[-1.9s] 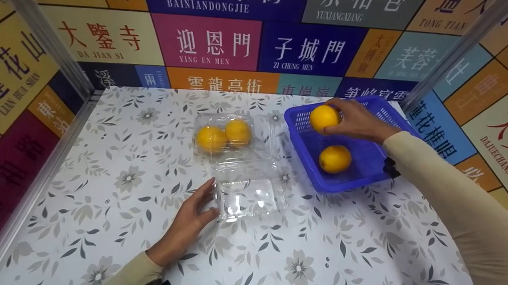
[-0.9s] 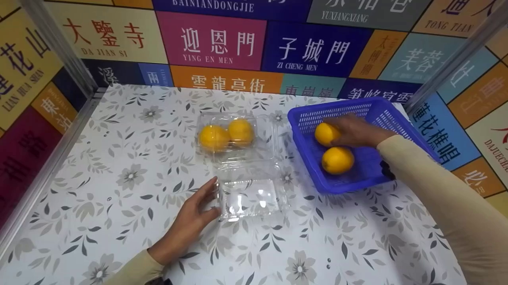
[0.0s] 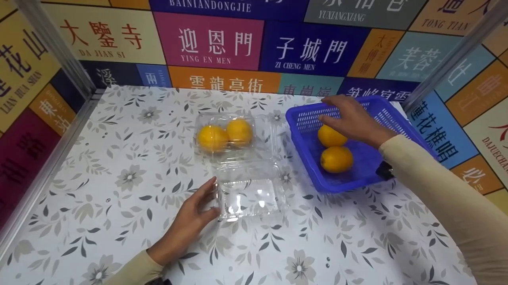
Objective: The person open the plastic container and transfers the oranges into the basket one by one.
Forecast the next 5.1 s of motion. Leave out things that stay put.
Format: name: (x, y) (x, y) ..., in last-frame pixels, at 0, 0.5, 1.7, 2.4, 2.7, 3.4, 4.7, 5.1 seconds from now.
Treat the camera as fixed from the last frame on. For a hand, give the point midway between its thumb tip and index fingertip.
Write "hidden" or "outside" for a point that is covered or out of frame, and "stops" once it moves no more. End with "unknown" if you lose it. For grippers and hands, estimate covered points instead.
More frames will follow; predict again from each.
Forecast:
clear plastic clamshell container: (245, 173) (245, 173) (245, 173) (245, 173) (245, 173) (246, 171) (213, 169) (191, 167)
left hand: (223, 189) (223, 189) (223, 189) (223, 189) (223, 189) (223, 189) (191, 195) (171, 195)
right hand: (325, 107) (318, 111) (294, 148) (283, 174) (282, 180) (285, 185) (255, 183) (237, 180)

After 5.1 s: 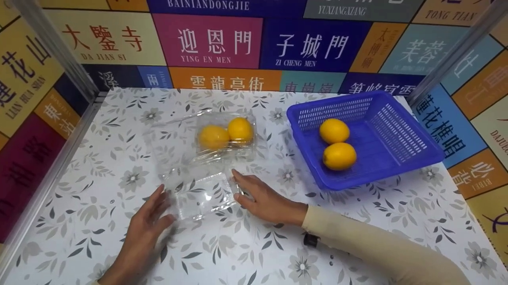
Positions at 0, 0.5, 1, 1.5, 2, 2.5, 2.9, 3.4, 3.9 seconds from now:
clear plastic clamshell container: (193, 167) (168, 168) (159, 176) (152, 166) (147, 156) stops
left hand: (174, 196) (152, 200) (138, 201) (136, 190) (130, 183) (147, 188) (169, 196) (205, 194) (224, 179)
right hand: (239, 179) (217, 176) (203, 173) (202, 165) (209, 159) (221, 160) (230, 159) (234, 159) (237, 156)

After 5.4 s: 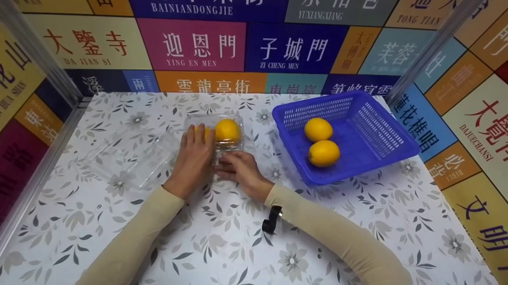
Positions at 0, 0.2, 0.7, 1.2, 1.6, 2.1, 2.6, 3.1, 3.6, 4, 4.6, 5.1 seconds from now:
clear plastic clamshell container: (214, 135) (215, 135) (216, 135) (216, 135) (218, 137) (223, 141) (230, 149) (234, 163) (236, 174) (235, 175) (238, 175) (239, 173)
orange: (203, 136) (203, 136) (203, 136) (203, 136) (208, 139) (212, 143) (218, 151) (221, 165) (221, 177) (223, 180) stops
orange: (227, 131) (227, 131) (227, 131) (227, 131) (231, 134) (236, 138) (244, 145) (248, 159) (250, 170) stops
left hand: (216, 138) (214, 135) (216, 138) (218, 138) (221, 141) (225, 143) (232, 151) (238, 164) (240, 176) (242, 179) (240, 178) (244, 176)
right hand: (227, 152) (228, 151) (226, 150) (227, 148) (231, 150) (236, 155) (244, 164) (250, 180) (251, 194) (249, 195) (250, 197) (253, 197)

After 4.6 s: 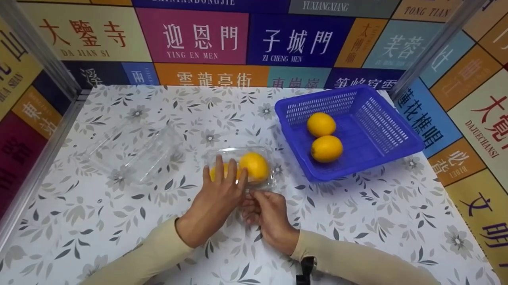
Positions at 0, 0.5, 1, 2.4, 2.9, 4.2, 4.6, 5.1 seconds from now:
clear plastic clamshell container: (240, 170) (241, 169) (241, 168) (241, 160) (240, 158) (240, 164) stops
left hand: (242, 174) (246, 171) (243, 169) (231, 124) (225, 121) (214, 145) (211, 154) (213, 168)

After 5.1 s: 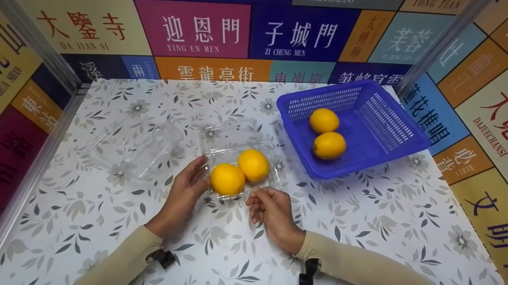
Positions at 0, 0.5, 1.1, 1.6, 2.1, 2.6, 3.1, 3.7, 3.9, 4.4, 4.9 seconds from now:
orange: (228, 180) (228, 180) (228, 180) (228, 180) (228, 180) (228, 180) (228, 180) (227, 178) (226, 178) (225, 174) (224, 170)
right hand: (257, 190) (257, 189) (255, 201) (250, 183) (244, 174) (239, 173) (235, 173) (231, 174) (230, 175) (229, 172) (228, 165)

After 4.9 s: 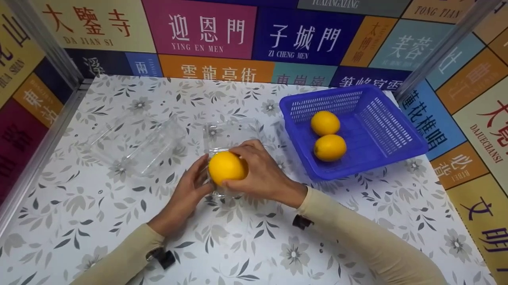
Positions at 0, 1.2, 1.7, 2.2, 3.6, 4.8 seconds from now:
orange: (227, 169) (245, 160) (253, 157) (261, 155) (292, 125) (317, 102)
right hand: (231, 164) (249, 155) (257, 151) (265, 149) (297, 117) (323, 93)

